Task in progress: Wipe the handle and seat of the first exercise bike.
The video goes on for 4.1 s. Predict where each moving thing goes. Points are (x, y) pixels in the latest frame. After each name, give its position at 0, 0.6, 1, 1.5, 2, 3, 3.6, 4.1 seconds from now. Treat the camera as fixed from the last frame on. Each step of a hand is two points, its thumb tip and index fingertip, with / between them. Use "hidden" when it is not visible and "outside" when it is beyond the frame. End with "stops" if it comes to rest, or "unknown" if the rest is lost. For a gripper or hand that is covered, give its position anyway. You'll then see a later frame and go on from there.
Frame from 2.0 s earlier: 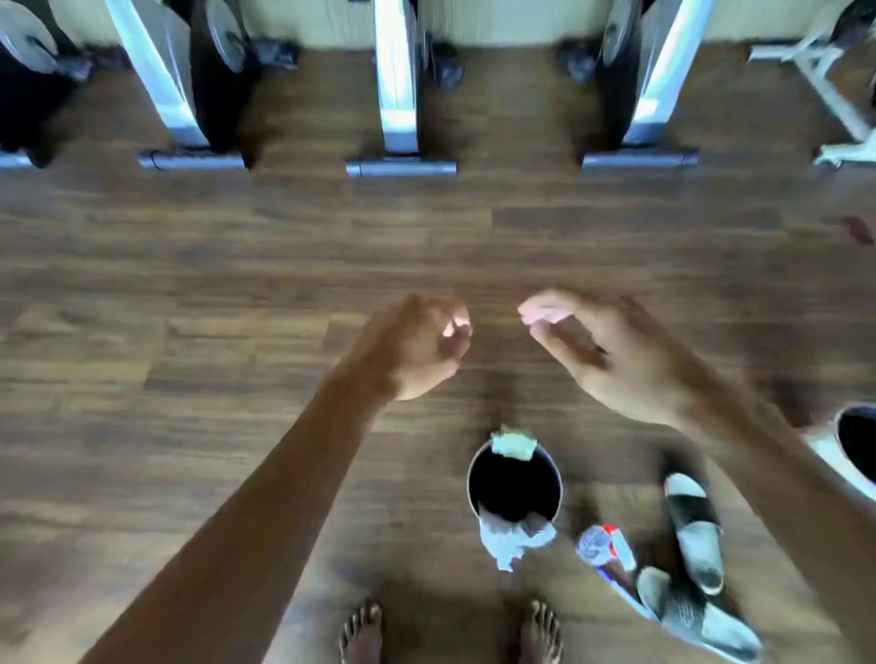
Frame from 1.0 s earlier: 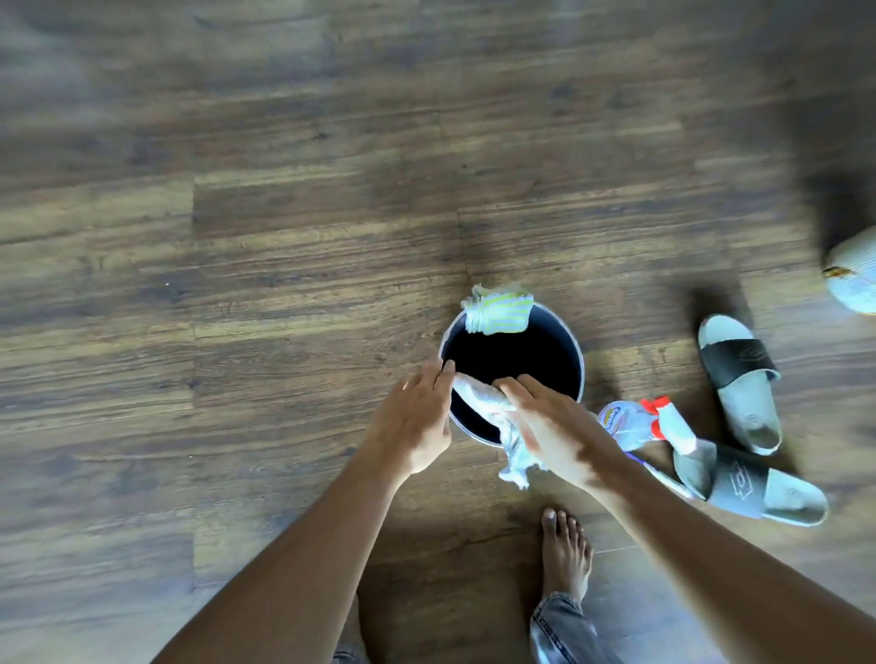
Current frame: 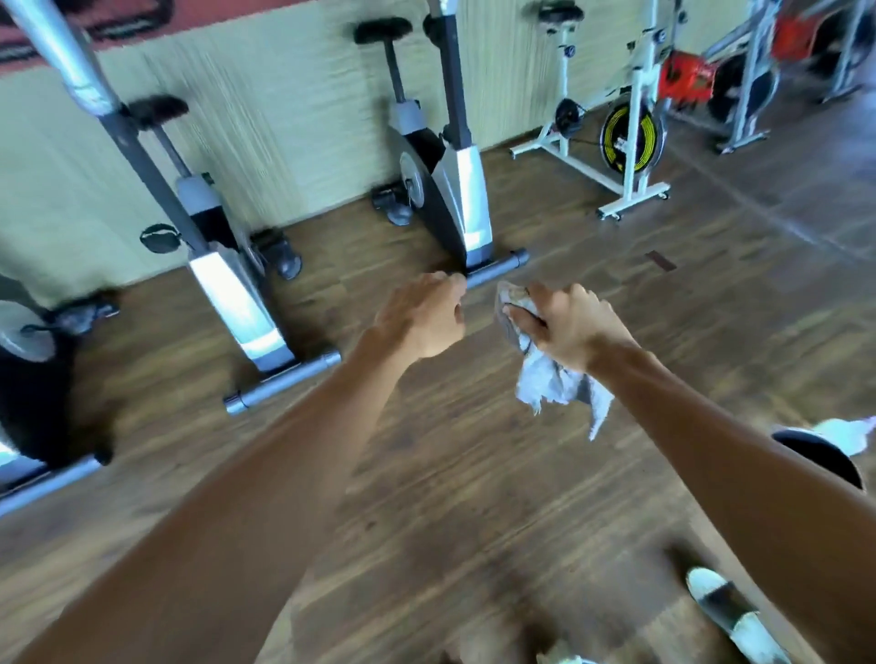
light gray rag: (550, 367) (578, 76) outside outside outside outside outside outside
left hand: (453, 303)/(456, 295) (529, 91)/(532, 97) (566, 18)/(566, 22) outside outside outside outside outside
right hand: (511, 304)/(534, 299) (565, 70)/(581, 75) outside/(594, 4) outside outside outside outside outside

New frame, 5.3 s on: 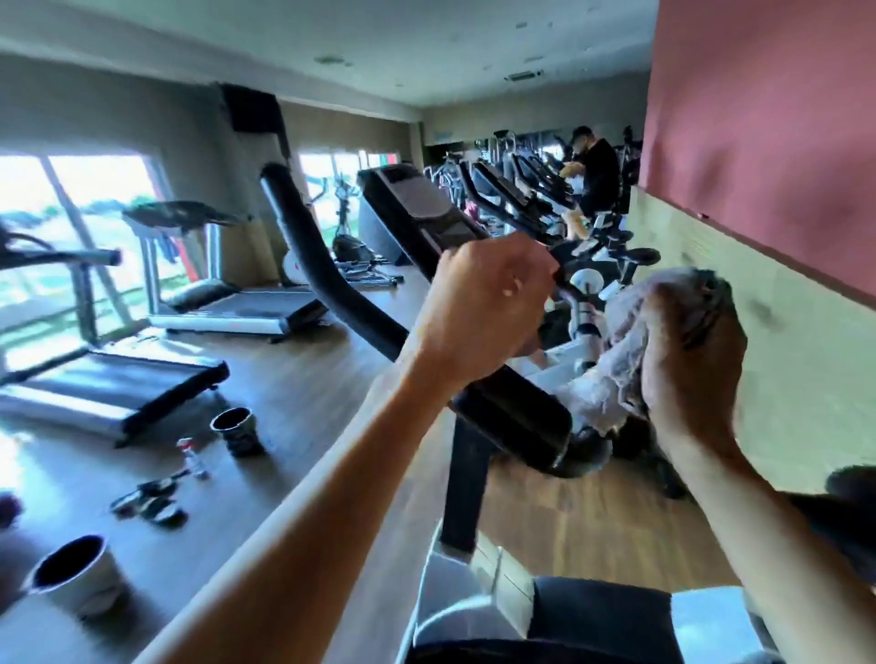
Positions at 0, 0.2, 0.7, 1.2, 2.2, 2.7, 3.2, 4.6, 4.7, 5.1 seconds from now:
light gray rag: (637, 335) (457, 242) (361, 228) (285, 217) (286, 226) (286, 230) (291, 215) (290, 261) (285, 240) (309, 247)
left hand: (512, 255)/(527, 261) (296, 138)/(313, 133) unknown
right hand: (639, 279)/(639, 281) (430, 194)/(439, 192) unknown

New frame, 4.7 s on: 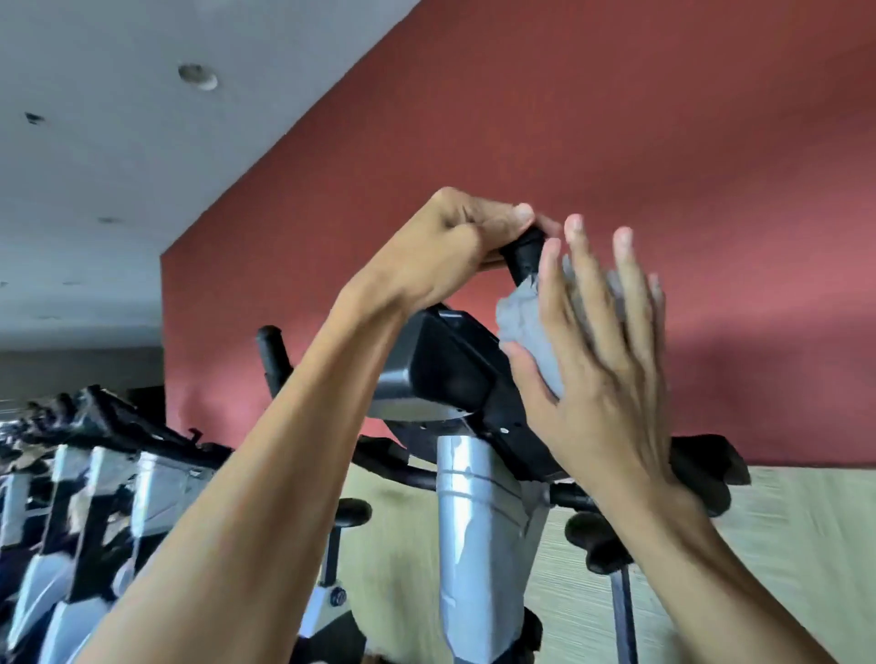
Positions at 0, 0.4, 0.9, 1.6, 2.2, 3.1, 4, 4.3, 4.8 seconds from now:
light gray rag: (541, 326) (535, 345) (525, 331) (521, 335) (532, 339) (568, 400) (591, 435) (630, 471) (651, 478)
left hand: (523, 215)/(547, 242) (503, 211)/(549, 232) (477, 204)/(545, 225) (485, 214)/(546, 226) (487, 223)/(542, 237) (535, 247)/(550, 237) (567, 395)/(562, 329) (599, 415)/(606, 352) (630, 450)/(641, 393)
right hand: (520, 330)/(560, 240) (542, 358)/(580, 279) (527, 323)/(565, 245) (535, 343)/(561, 272) (527, 342)/(568, 261) (573, 397)/(612, 337) (612, 435)/(657, 397) (638, 468)/(689, 441) (664, 471)/(716, 461)

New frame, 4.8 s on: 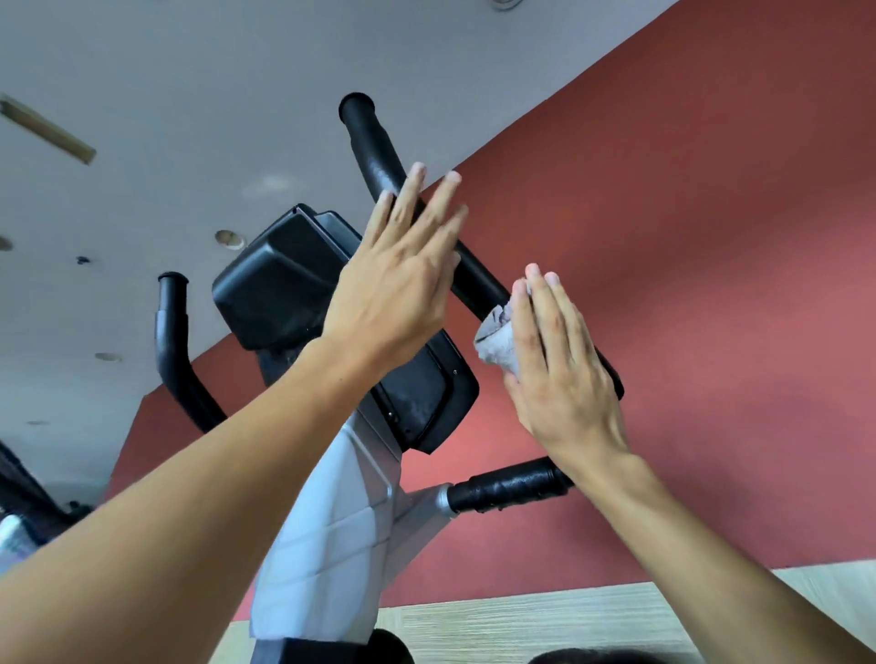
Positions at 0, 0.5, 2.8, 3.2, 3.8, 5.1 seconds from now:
light gray rag: (498, 340) (544, 386) hidden hidden (504, 494) (515, 477)
left hand: (443, 250)/(449, 202) (470, 292)/(473, 237) unknown
right hand: (519, 348)/(536, 280) (573, 394)/(587, 336) unknown

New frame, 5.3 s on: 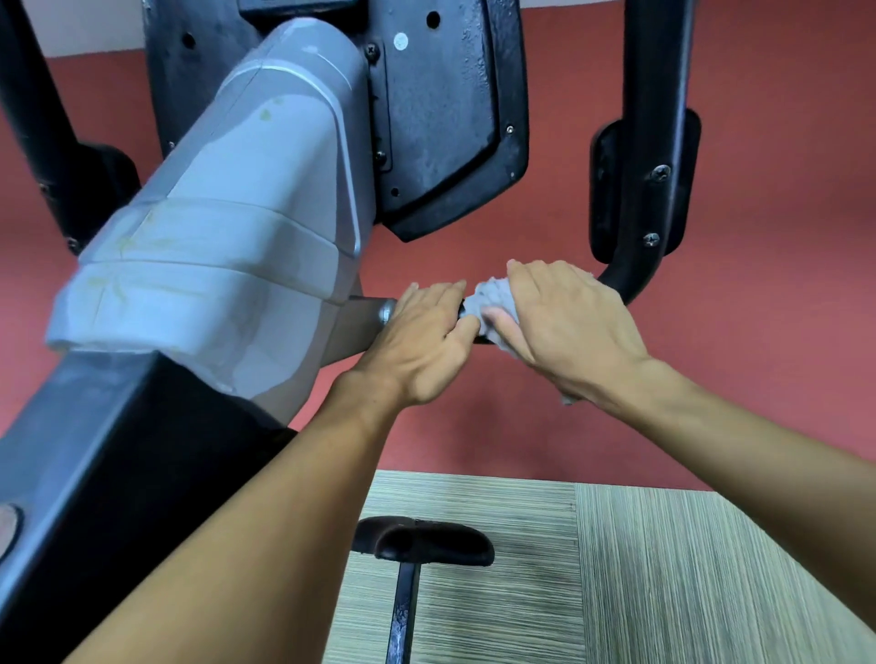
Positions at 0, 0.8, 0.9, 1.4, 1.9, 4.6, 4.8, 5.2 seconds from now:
light gray rag: (495, 308) (501, 285) (496, 286) (497, 322) (528, 331) hidden outside outside
left hand: (466, 311)/(473, 301) (427, 220)/(465, 270) (430, 220)/(472, 284) (462, 305)/(460, 287) (458, 319)/(460, 275) unknown
right hand: (492, 299)/(528, 287) (438, 313)/(444, 283) (436, 312)/(437, 289) (508, 329)/(517, 271) (536, 331)/(554, 270) unknown

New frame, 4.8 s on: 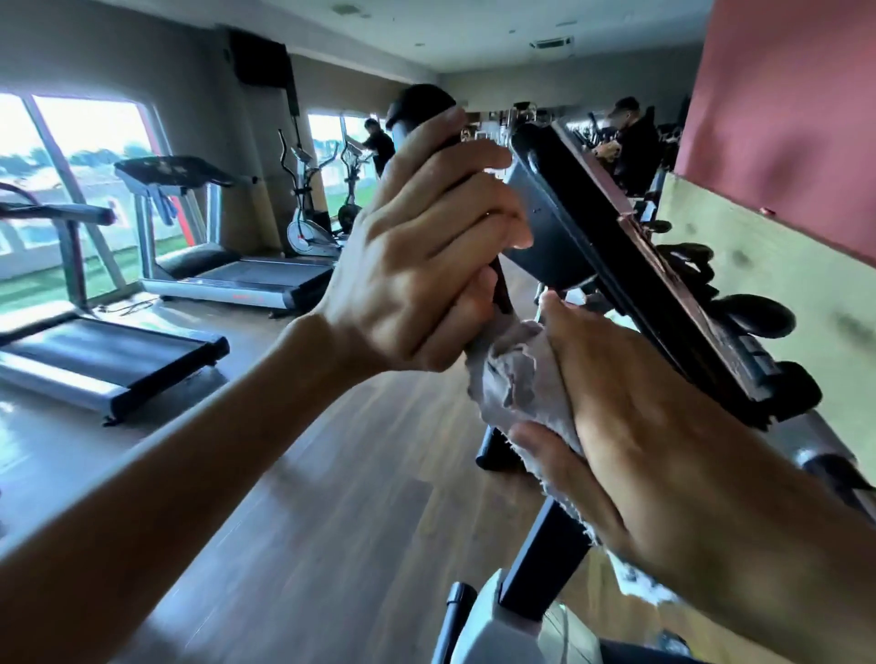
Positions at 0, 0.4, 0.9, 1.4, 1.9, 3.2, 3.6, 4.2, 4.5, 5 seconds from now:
light gray rag: (527, 386) (529, 396) (553, 427) (622, 467) (579, 454) (829, 619) (867, 637) outside (810, 596) outside
left hand: (476, 240)/(509, 224) (491, 243)/(484, 234) (493, 249)/(479, 232) (493, 264)/(489, 244) (501, 249)/(489, 246) (599, 401)/(562, 371) (598, 395)/(561, 363) (624, 404)/(572, 370) (629, 405)/(570, 375) (732, 434)/(684, 399)
right hand: (531, 410)/(563, 307) (538, 426)/(548, 323) (582, 460)/(559, 348) (627, 500)/(572, 372) (588, 474)/(568, 366) outside/(743, 458) outside/(798, 537) outside outside/(749, 481) outside

